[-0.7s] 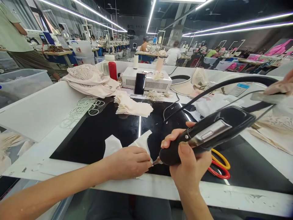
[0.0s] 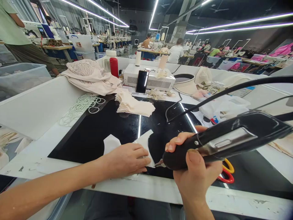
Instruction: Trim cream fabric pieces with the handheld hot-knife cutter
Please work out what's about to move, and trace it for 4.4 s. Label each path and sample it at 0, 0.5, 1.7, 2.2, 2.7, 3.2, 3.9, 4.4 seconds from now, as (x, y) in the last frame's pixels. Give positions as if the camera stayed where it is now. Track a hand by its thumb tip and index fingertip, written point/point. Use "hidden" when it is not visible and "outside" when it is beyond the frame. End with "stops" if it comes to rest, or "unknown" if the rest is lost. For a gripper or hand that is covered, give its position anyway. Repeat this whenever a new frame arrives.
black hot-knife cutter: (225, 138) (224, 139) (213, 125) (210, 127) (212, 127) (210, 125) (205, 125) (204, 125)
cream fabric piece: (136, 147) (135, 146) (137, 148) (136, 152) (137, 155) (139, 159) (139, 164) (135, 168)
left hand: (144, 172)/(150, 160) (143, 175)/(153, 163) (141, 174)/(154, 164) (146, 185)/(156, 165) (139, 172)/(148, 158) (141, 174)/(151, 161) (144, 175)/(149, 158) (139, 162)/(141, 155)
right hand: (185, 145)/(197, 129) (186, 146)/(195, 129) (181, 128)/(190, 118) (179, 131)/(188, 120) (179, 134)/(188, 122) (178, 130)/(188, 119) (177, 130)/(186, 118) (174, 131)/(185, 118)

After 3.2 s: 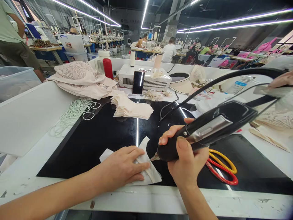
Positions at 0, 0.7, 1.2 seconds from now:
black hot-knife cutter: (207, 128) (201, 128) (201, 128)
cream fabric piece: (137, 164) (138, 169) (134, 173)
left hand: (140, 180)/(150, 165) (143, 180)/(148, 163) (138, 167)/(139, 159)

